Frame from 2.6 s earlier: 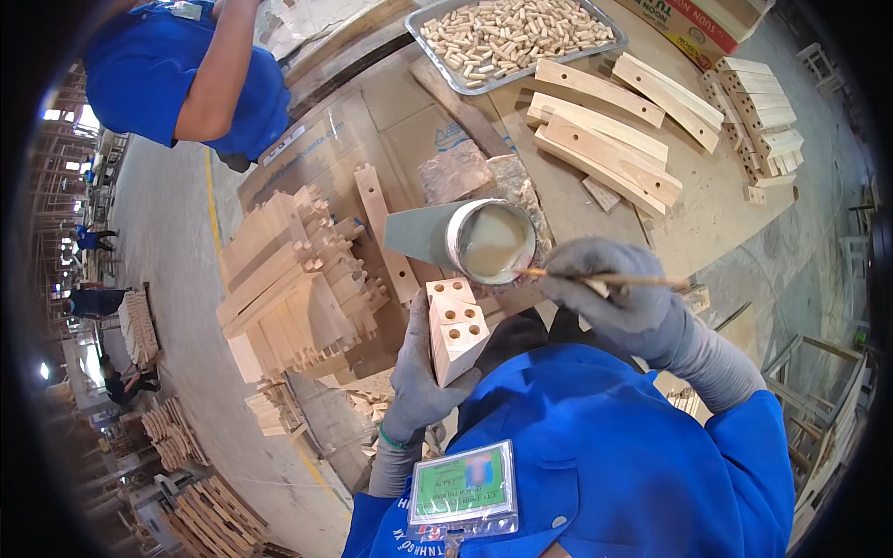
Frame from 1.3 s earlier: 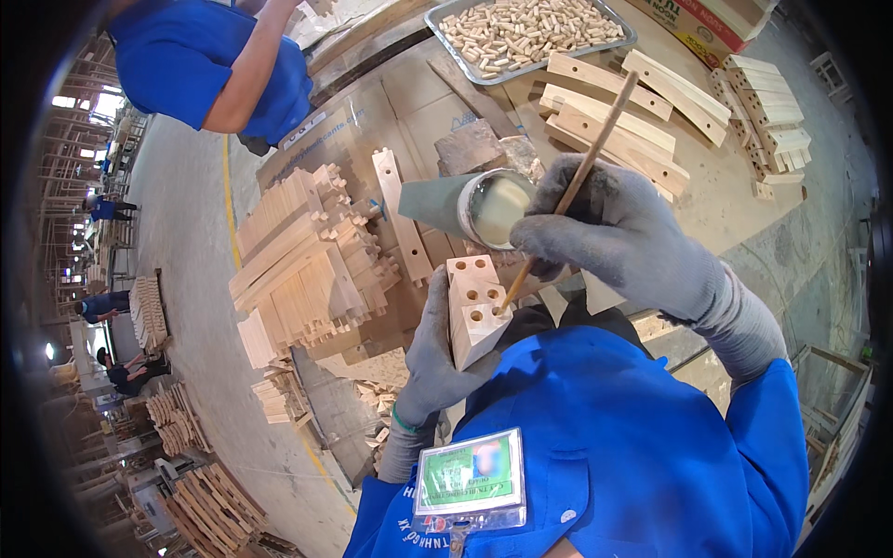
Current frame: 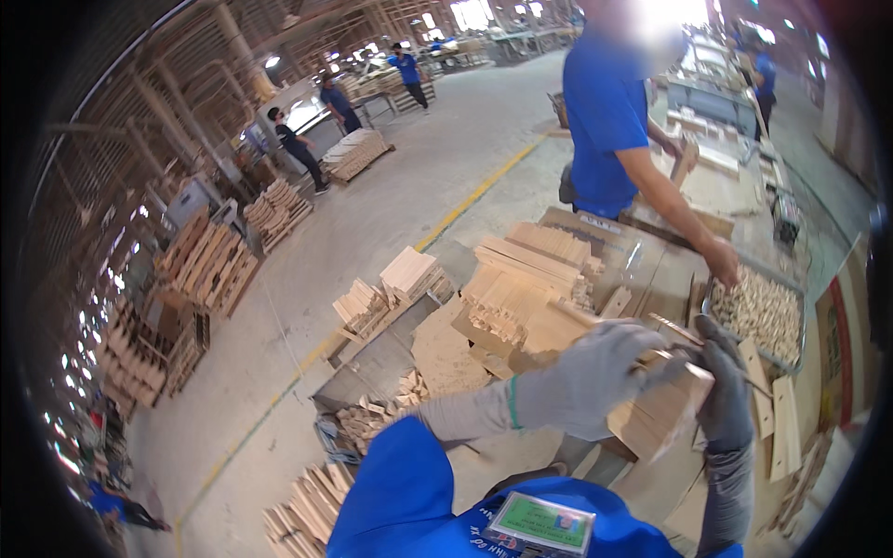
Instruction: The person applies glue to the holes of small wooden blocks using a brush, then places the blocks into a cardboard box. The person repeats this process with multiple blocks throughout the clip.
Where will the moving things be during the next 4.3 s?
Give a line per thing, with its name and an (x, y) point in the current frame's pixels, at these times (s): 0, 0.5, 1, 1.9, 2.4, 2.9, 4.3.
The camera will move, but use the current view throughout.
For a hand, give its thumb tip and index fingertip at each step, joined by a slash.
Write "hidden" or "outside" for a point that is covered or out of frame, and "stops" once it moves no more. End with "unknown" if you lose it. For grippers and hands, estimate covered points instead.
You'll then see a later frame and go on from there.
thin wooden glue brush: (712, 352) hidden hidden (736, 414) (686, 429) (677, 452) (704, 385)
bundle of three drilled wooden blocks: (661, 407) (747, 373) (626, 365) (551, 384) (576, 397) (569, 398) (598, 415)
left hand: (636, 412)/(683, 358) (717, 400)/(740, 309) (658, 353)/(625, 272) (562, 426)/(541, 344) (569, 435)/(570, 349) (559, 435)/(568, 352) (581, 451)/(609, 370)
right hand: (715, 352)/(705, 323) (765, 373)/(766, 339) (629, 375)/(658, 318) (723, 410)/(725, 399) (665, 416)/(673, 412) (658, 441)/(671, 432) (672, 382)/(679, 383)

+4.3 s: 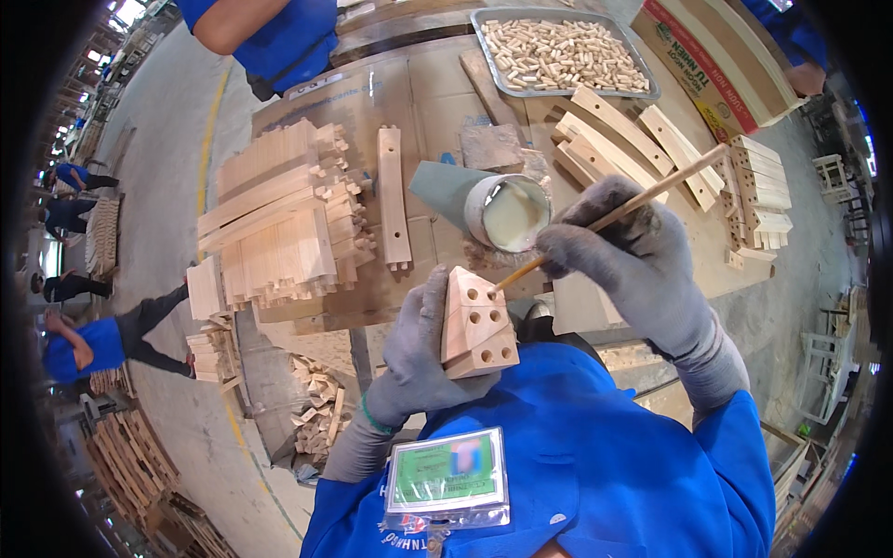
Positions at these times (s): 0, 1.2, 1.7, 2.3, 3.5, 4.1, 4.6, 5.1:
thin wooden glue brush: (611, 216) (584, 220) (585, 209) (599, 261) (580, 191) (613, 203) (612, 273) (599, 218)
bundle of three drilled wooden blocks: (476, 324) (479, 325) (474, 322) (441, 307) (470, 312) (455, 309) (453, 299) (468, 298)
left hand: (495, 368)/(439, 265) (495, 374)/(441, 269) (493, 367)/(442, 267) (469, 348)/(411, 258) (488, 359)/(433, 257) (478, 354)/(417, 256) (476, 344)/(416, 248) (489, 345)/(430, 248)
right hand: (553, 243)/(565, 233) (543, 244)/(545, 230) (535, 263)/(531, 242) (560, 270)/(564, 254) (549, 238)/(539, 210) (583, 214)/(580, 207) (588, 275)/(595, 265) (564, 240)/(565, 240)

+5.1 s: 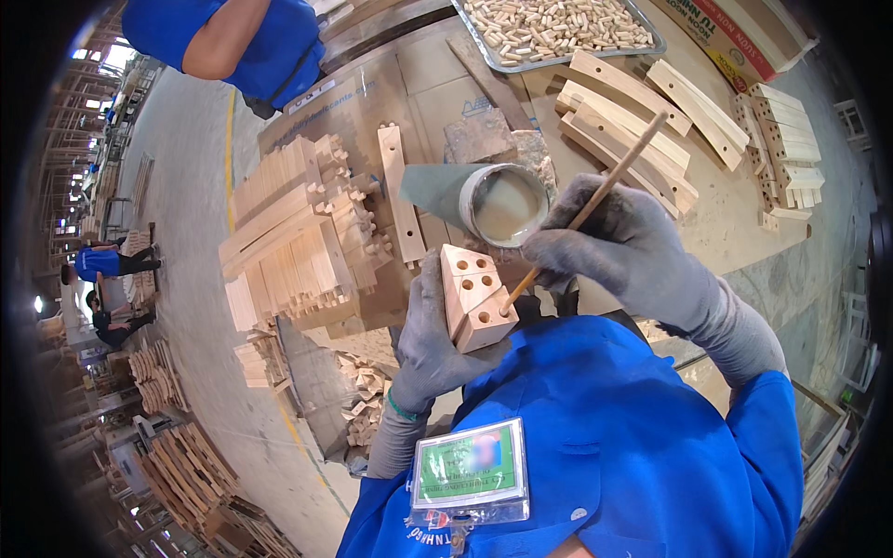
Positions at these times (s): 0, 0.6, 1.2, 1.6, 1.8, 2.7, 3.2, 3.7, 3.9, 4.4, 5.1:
thin wooden glue brush: (586, 209) (600, 210) (578, 216) (617, 186) (657, 184) (764, 244) (821, 264) (825, 285) (832, 288) (813, 250) (809, 176)
bundle of three drilled wooden blocks: (476, 297) (479, 300) (483, 301) (477, 308) (474, 314) (406, 307) (598, 192) (576, 145) (585, 143) (629, 139) (629, 139)
left hand: (503, 341)/(430, 252) (506, 348)/(432, 259) (508, 345)/(435, 260) (504, 348)/(419, 267) (497, 351)/(395, 279) (317, 336)/(261, 286) (613, 117)/(596, 91) (564, 91)/(571, 98) (568, 87)/(567, 94) (735, 124)/(708, 82) (771, 174)/(766, 175)
right hand: (546, 241)/(551, 237) (562, 229)/(556, 229) (534, 263)/(533, 240) (587, 199)/(590, 189) (620, 196)/(624, 180) (722, 225)/(729, 218) (815, 260)/(818, 244) (826, 280)/(823, 267) (834, 278)/(831, 263) (812, 228)/(817, 231) (812, 180)/(812, 170)

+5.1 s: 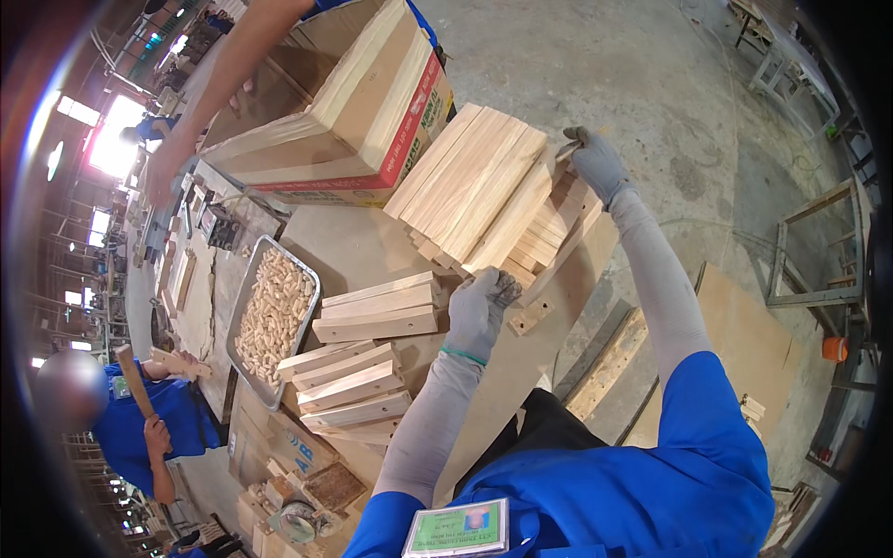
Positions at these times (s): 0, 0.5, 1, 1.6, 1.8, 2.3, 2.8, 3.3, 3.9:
thin wooden glue brush: (569, 149) (540, 134) (557, 150) (570, 177) (592, 196) (527, 371) (486, 442) (323, 525) (322, 523)
bundle of three drilled wooden blocks: (502, 213) (500, 207) (508, 222) (539, 239) (531, 269) (481, 390) (409, 475) outside outside
left hand: (489, 266)/(493, 265) (472, 252)/(431, 241) (489, 266)/(436, 261) (532, 300)/(486, 235) (524, 339)/(478, 278) (504, 403)/(442, 356) (471, 461)/(412, 450) outside outside
right hand: (574, 151)/(570, 132) (537, 133)/(534, 111) (541, 152)/(539, 133) (551, 179)/(552, 163) (580, 189)/(578, 169) (492, 362)/(475, 322) (456, 441)/(429, 388) (319, 526)/(310, 516) (319, 524)/(315, 520)

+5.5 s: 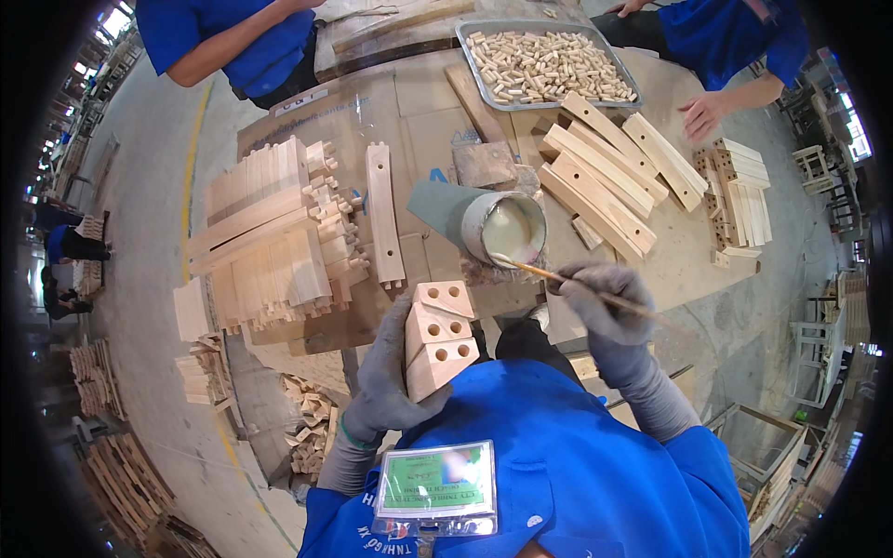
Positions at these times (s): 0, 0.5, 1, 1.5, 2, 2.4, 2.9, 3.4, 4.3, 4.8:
thin wooden glue brush: (586, 290) (593, 229) (594, 217) (582, 214) (596, 252) (581, 268) (575, 232) (595, 217) (600, 215) (586, 206)
bundle of three drilled wooden blocks: (441, 338) (463, 343) (466, 346) (470, 346) (446, 332) (453, 328) (469, 333) (463, 332) (467, 332) (478, 340)
left hand: (446, 384)/(406, 298) (455, 383)/(428, 296) (459, 390)/(433, 299) (469, 391)/(441, 302) (453, 379)/(418, 292) (453, 376)/(419, 288) (467, 381)/(434, 292) (461, 381)/(428, 292) (467, 378)/(436, 289) (462, 375)/(445, 289)
right hand: (569, 291)/(581, 278) (540, 252)/(549, 241) (554, 232)/(556, 230) (537, 245)/(539, 234) (566, 266)/(564, 251) (580, 274)/(584, 259) (533, 261)/(539, 247) (556, 237)/(548, 231) (554, 246)/(566, 232) (545, 245)/(542, 225)

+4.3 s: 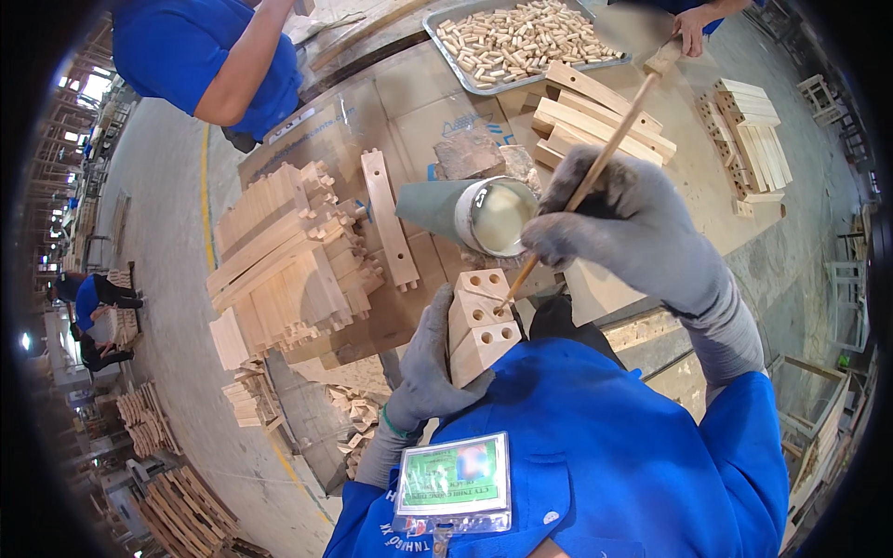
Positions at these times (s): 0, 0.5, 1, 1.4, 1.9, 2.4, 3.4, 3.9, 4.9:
thin wooden glue brush: (582, 190) (564, 182) (608, 216) (613, 285) (582, 246) (559, 218) (529, 225) (545, 216) hidden
bundle of three drilled wooden blocks: (481, 325) (493, 332) (473, 314) (474, 312) (471, 311) (471, 314) (466, 318) (468, 320) (640, 131)
left hand: (487, 371)/(444, 287) (483, 369)/(451, 287) (476, 354)/(432, 279) (476, 352)/(433, 276) (471, 356)/(426, 277) (473, 357)/(427, 279) (471, 362)/(422, 282) (475, 363)/(419, 288) (631, 164)/(649, 79)
right hand: (536, 232)/(548, 214) (524, 233)/(521, 211) (567, 229)/(574, 215) (585, 298)/(585, 275) (590, 248)/(597, 231) (522, 263)/(524, 246) (499, 263)/(497, 244) (516, 262)/(511, 242) (679, 96)/(628, 78)

